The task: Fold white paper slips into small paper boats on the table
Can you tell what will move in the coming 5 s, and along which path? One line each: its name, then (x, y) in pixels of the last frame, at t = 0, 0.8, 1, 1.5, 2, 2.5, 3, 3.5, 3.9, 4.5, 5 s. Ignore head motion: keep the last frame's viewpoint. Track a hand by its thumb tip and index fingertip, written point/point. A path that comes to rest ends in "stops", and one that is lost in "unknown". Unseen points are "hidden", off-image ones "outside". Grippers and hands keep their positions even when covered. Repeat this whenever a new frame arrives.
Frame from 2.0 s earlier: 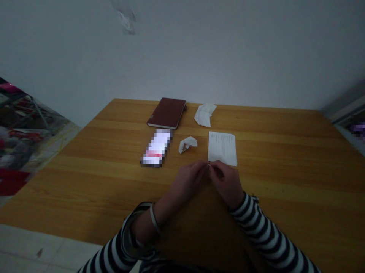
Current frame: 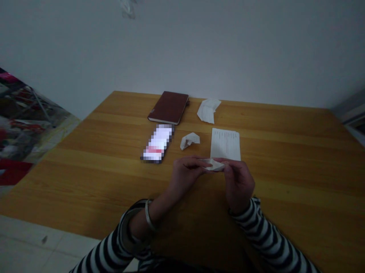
small folded white paper boat: (214, 165) (207, 172) (207, 168) (212, 166) (214, 165) (212, 168) (211, 169) (212, 165) (211, 168) stops
right hand: (227, 167)/(224, 165) (214, 171)/(214, 172) (214, 167)/(215, 165) (212, 166)/(211, 163) (215, 163)/(215, 163) (218, 169)/(212, 169) (213, 167)/(213, 170) (219, 162)/(214, 160) (218, 166)/(214, 169) (222, 163)/(216, 165) (221, 167)/(213, 167)

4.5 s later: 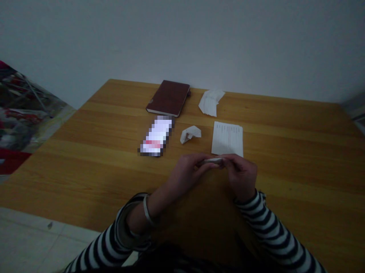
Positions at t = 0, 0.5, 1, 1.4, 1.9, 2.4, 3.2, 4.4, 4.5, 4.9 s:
small folded white paper boat: (213, 161) (214, 163) (212, 165) (214, 160) (212, 163) (211, 162) (208, 159) (206, 162) stops
left hand: (214, 164)/(216, 162) (211, 167)/(214, 166) (210, 163)/(208, 173) (209, 157)/(208, 165) (211, 158)/(209, 172) (200, 166)/(202, 170) (211, 156)/(207, 160) (209, 156)/(211, 164) stops
right hand: (224, 158)/(218, 160) (222, 162)/(214, 162) (216, 162)/(211, 164) (221, 158)/(216, 160) (217, 159)/(213, 167) (208, 168)/(207, 172) (221, 155)/(212, 155) (209, 163)/(206, 163) (209, 164)/(207, 163) (208, 166)/(206, 162)

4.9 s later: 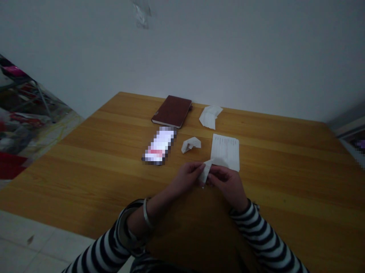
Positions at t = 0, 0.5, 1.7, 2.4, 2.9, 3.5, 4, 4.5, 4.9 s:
small folded white paper boat: (205, 172) (207, 171) (210, 172) (209, 174) (207, 176) (205, 178) (206, 188) (206, 177) (207, 174)
left hand: (210, 165)/(212, 174) (211, 168)/(216, 169) (213, 176)/(218, 167) (213, 175)/(218, 176) (206, 184)/(217, 180) (207, 186)/(216, 181) (206, 194)/(215, 188) (209, 179)/(210, 172) (208, 175)/(203, 172)
right hand: (207, 176)/(206, 171) (210, 173)/(206, 168) (210, 175)/(209, 170) (210, 175)/(210, 170) (208, 179)/(208, 173) (209, 178)/(208, 180) (207, 187)/(207, 190) (209, 180)/(212, 175) (209, 177)/(209, 172)

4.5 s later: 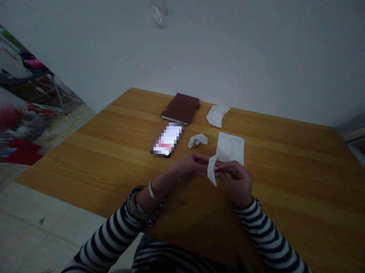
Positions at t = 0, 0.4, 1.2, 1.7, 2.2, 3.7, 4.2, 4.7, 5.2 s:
small folded white paper boat: (212, 170) (212, 168) (211, 168) (212, 171) (210, 171) (240, 164) (225, 169) (219, 172) (224, 155)
small folded white paper boat: (197, 140) (197, 140) (197, 140) (197, 140) (197, 140) (204, 142) (210, 159) (212, 171) (214, 161)
left hand: (214, 172)/(215, 166) (213, 168)/(209, 165) (213, 164)/(212, 166) unknown
right hand: (214, 173)/(217, 168) (214, 171)/(215, 166) (213, 171)/(213, 170) (214, 173)/(212, 173) (212, 173)/(211, 174) (235, 168)/(241, 159) (227, 167)/(230, 169) (223, 170)/(224, 173) (229, 162)/(229, 158)

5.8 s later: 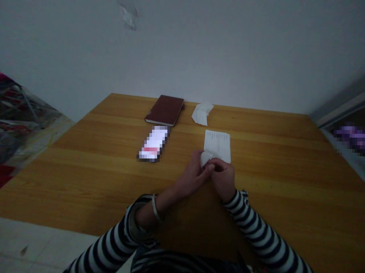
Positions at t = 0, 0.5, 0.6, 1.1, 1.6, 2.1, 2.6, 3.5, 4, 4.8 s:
small folded white paper boat: (209, 158) (210, 157) (200, 149) (190, 137) (182, 126) stops
small folded white paper boat: (205, 159) (206, 158) (196, 149) hidden hidden hidden hidden hidden hidden hidden
white paper slip with printed text: (217, 145) (217, 145) (217, 145) (217, 145) (217, 145) (217, 145) (217, 146) (217, 146) (216, 144) (207, 145)
left hand: (213, 166)/(208, 155) (211, 165)/(208, 152) (201, 153)/(196, 143) (189, 138)/(194, 126) (203, 156)/(208, 151) stops
right hand: (206, 166)/(206, 168) (205, 165)/(205, 163) (209, 160)/(206, 154) (210, 157)/(211, 146) (209, 157)/(209, 151) (214, 151)/(213, 148) (237, 143)/(235, 140) (234, 145)/(233, 142) (227, 148)/(229, 137) (218, 153)/(219, 158)

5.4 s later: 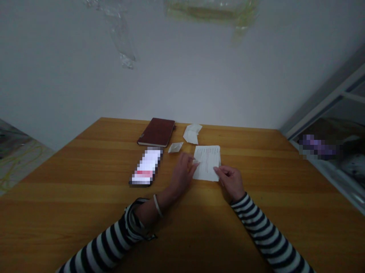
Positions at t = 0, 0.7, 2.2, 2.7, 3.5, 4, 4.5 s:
white paper slip with printed text: (206, 162) (200, 157) (194, 177) (194, 178) stops
plain white paper slip: hidden (219, 160) (210, 163) stops
left hand: (197, 164)/(194, 161) (194, 158)/(190, 164) (187, 180)/(189, 172) (185, 178)/(190, 179) (183, 179)/(187, 185) stops
right hand: (214, 168)/(215, 176) (221, 163)/(221, 175) (201, 183)/(203, 188) (201, 183)/(202, 189) (208, 177)/(209, 179) (207, 180)/(207, 182) (207, 179)/(205, 183)

